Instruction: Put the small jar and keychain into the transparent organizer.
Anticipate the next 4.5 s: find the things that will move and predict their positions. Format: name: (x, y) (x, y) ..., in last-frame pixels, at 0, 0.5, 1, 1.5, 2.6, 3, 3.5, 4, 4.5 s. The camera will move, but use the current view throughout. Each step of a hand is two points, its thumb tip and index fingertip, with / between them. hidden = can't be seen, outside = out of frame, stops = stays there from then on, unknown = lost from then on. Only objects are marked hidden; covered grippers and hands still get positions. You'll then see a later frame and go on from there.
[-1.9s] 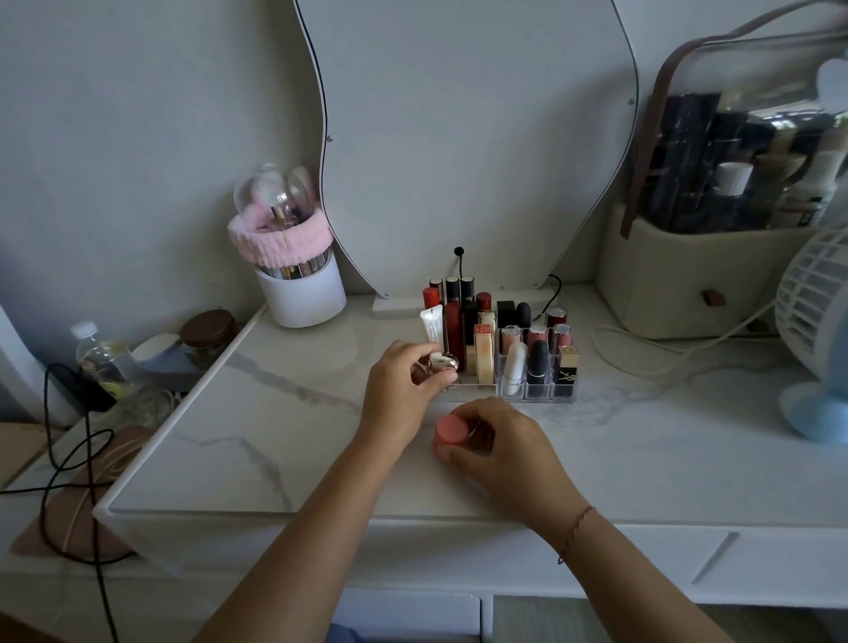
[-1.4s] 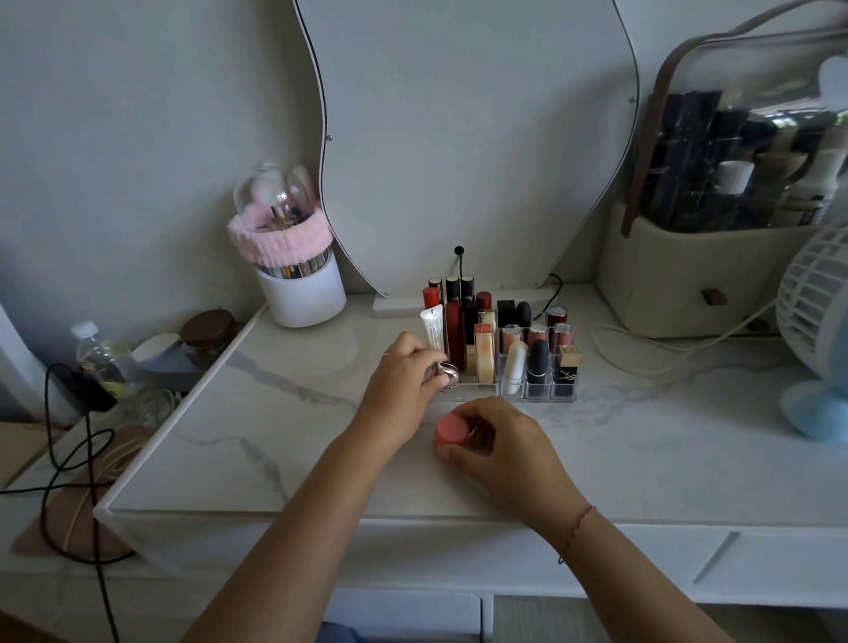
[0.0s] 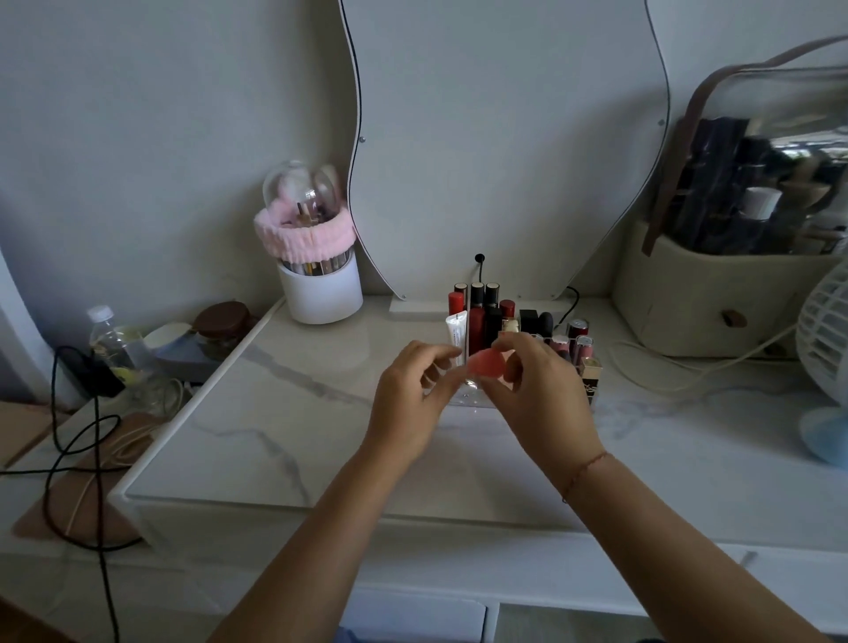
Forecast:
small shiny metallic keychain: (435, 377) (442, 377) (449, 378) (455, 379) (453, 383) (446, 377) (450, 375) (458, 380) (451, 372)
left hand: (467, 367)/(459, 350) (478, 370)/(477, 351) (472, 379)/(471, 350) (474, 376)/(467, 367) (465, 383)/(465, 361) (461, 378)/(462, 357) (465, 374)/(462, 360) (466, 373)/(470, 357) (469, 372)/(464, 362)
right hand: (474, 370)/(489, 345) (489, 391)/(487, 369) (487, 400)/(492, 356) (469, 412)/(473, 363) (487, 398)/(481, 362) (481, 382)/(479, 353) (470, 363)/(490, 358) (491, 361)/(483, 351) (483, 374)/(474, 366)

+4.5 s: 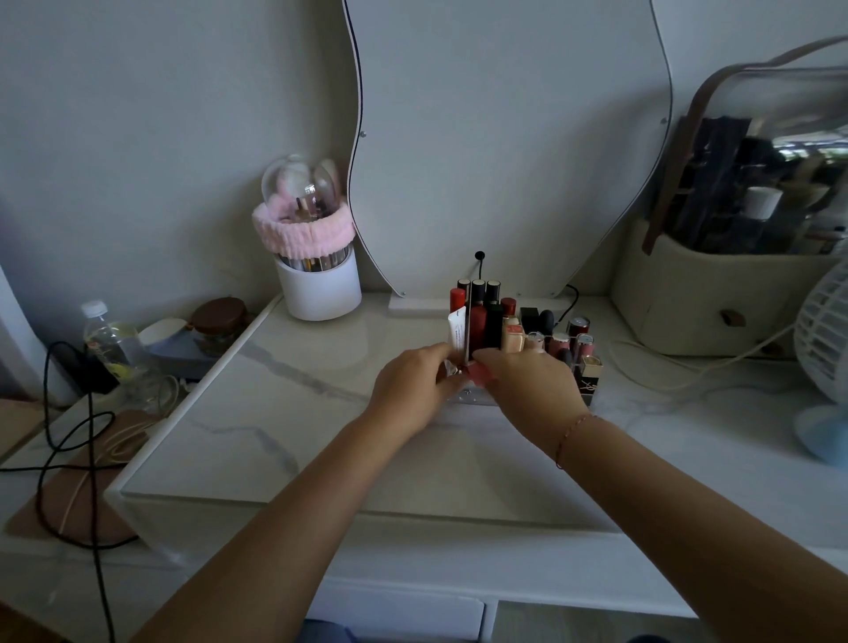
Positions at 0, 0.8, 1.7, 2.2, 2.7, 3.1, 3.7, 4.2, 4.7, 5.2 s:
small round pink jar: (481, 374) (473, 378) (465, 375) (465, 368) (467, 366) (468, 370) (470, 368) (460, 380) stops
small shiny metallic keychain: (452, 370) (449, 344) (401, 358) (409, 372) (408, 372) (409, 374) (418, 386) (418, 386) (470, 351) (483, 357)
left hand: (470, 369)/(465, 359) (449, 347)/(444, 335) (399, 360)/(393, 353) (413, 371)/(406, 368) (415, 371)/(405, 369) (414, 373)/(405, 369) (424, 384)/(416, 380) (425, 387)/(417, 380) (467, 357)/(461, 346) (490, 360)/(476, 358)
right hand: (484, 372)/(475, 364) (487, 376)/(481, 359) (462, 364)/(479, 390) (464, 355)/(480, 384) (458, 359)/(484, 360) (454, 371)/(479, 357) (475, 366)/(481, 358) (462, 376)/(474, 383) (504, 407)/(497, 385) (511, 427)/(498, 408)

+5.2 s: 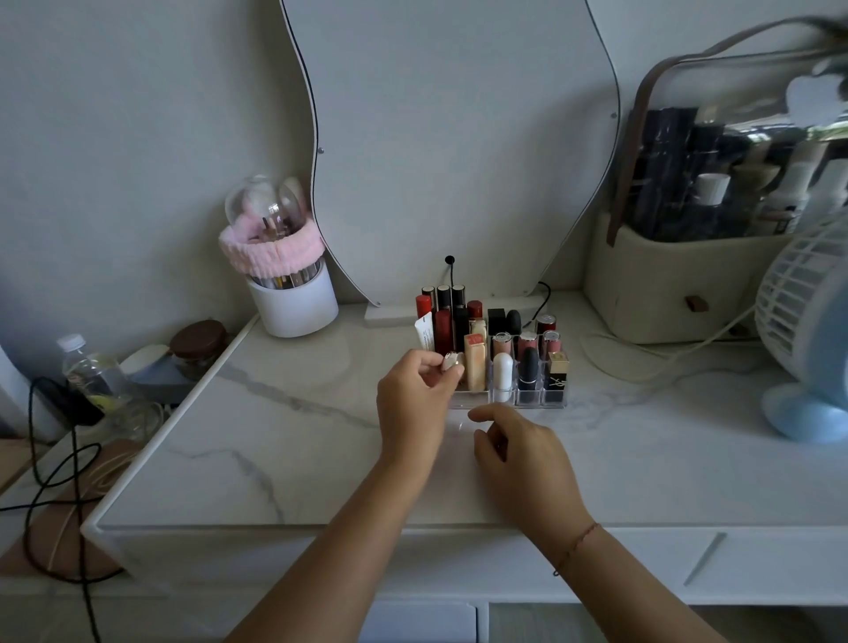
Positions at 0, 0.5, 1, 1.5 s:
small shiny metallic keychain: (452, 362) (454, 380) (459, 387) (459, 387)
left hand: (459, 364)/(446, 363) (459, 380)/(452, 369) (422, 380)/(401, 360) (429, 388)/(420, 369)
right hand: (481, 429)/(468, 411) (482, 432)/(469, 412) (551, 396)/(578, 367) (543, 385)/(543, 364)

